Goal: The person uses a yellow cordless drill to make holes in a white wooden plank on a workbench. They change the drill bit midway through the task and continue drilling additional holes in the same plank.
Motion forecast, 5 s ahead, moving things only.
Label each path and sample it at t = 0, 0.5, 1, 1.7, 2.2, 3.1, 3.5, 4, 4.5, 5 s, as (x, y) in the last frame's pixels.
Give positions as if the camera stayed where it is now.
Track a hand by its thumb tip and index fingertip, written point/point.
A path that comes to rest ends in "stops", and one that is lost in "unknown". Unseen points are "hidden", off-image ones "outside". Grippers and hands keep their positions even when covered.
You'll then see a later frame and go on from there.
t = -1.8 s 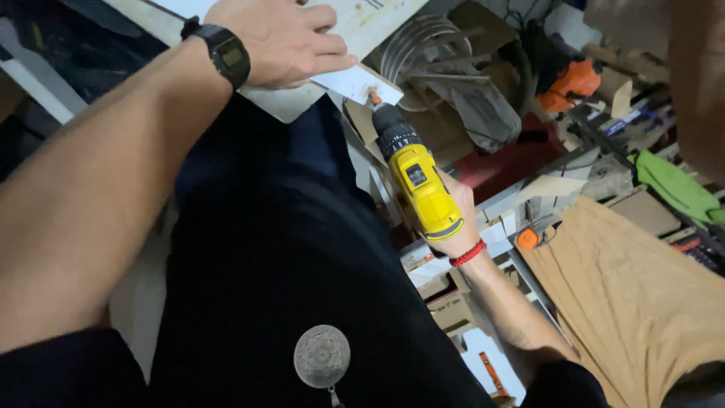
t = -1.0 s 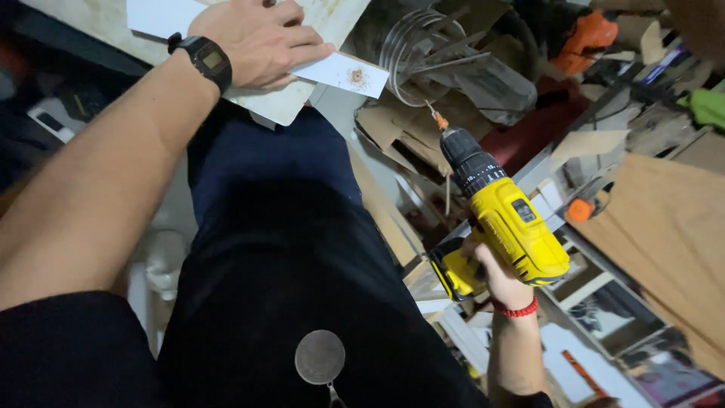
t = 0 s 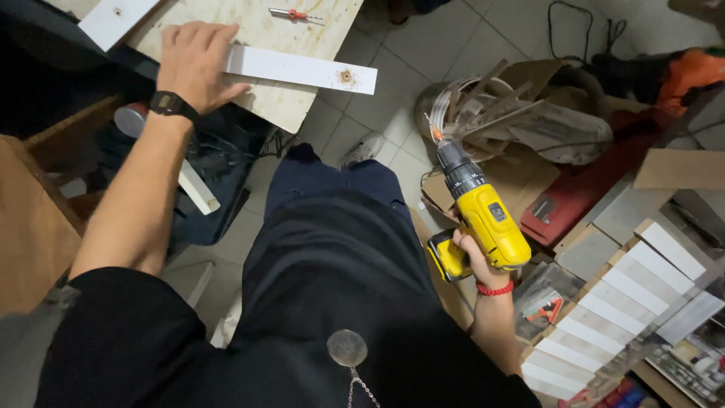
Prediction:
yellow cordless drill: (484, 218) (470, 220) (476, 228) (457, 221) (460, 218) (407, 104) outside outside stops
left hand: (247, 87)/(235, 25) (278, 78)/(275, 49) (275, 62)/(282, 59) (267, 89)/(268, 58) (266, 83)/(268, 53) (276, 97)/(261, 60) (279, 134)/(268, 109) (279, 142)/(274, 126) (259, 174)/(257, 168) (273, 166)/(272, 159)
right hand: (457, 236)/(461, 209) (446, 238)/(451, 215) (445, 244)/(456, 219) (435, 239)/(442, 215) (438, 236)/(448, 212) (481, 131)/(442, 148) (414, 34)/outside (418, 160)/(429, 140) (425, 196)/(429, 190) (423, 181)/(427, 174)

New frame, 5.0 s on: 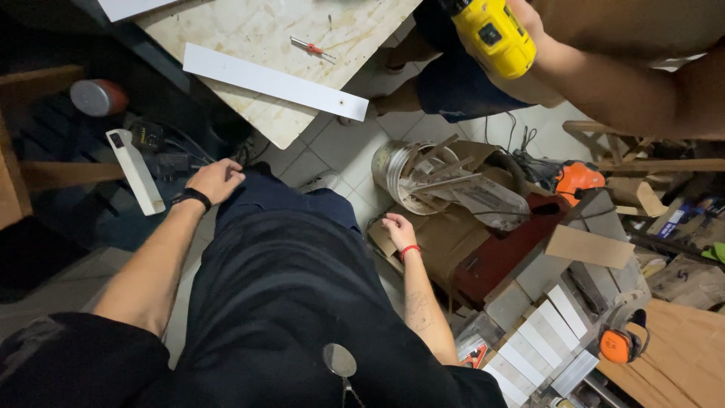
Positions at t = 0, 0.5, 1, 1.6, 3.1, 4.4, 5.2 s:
left hand: (241, 176)/(239, 169) (231, 182)/(230, 177) (227, 189)/(226, 182) (235, 184)/(232, 178) (235, 178)/(233, 172) (234, 179)/(235, 174) (236, 184)/(237, 179)

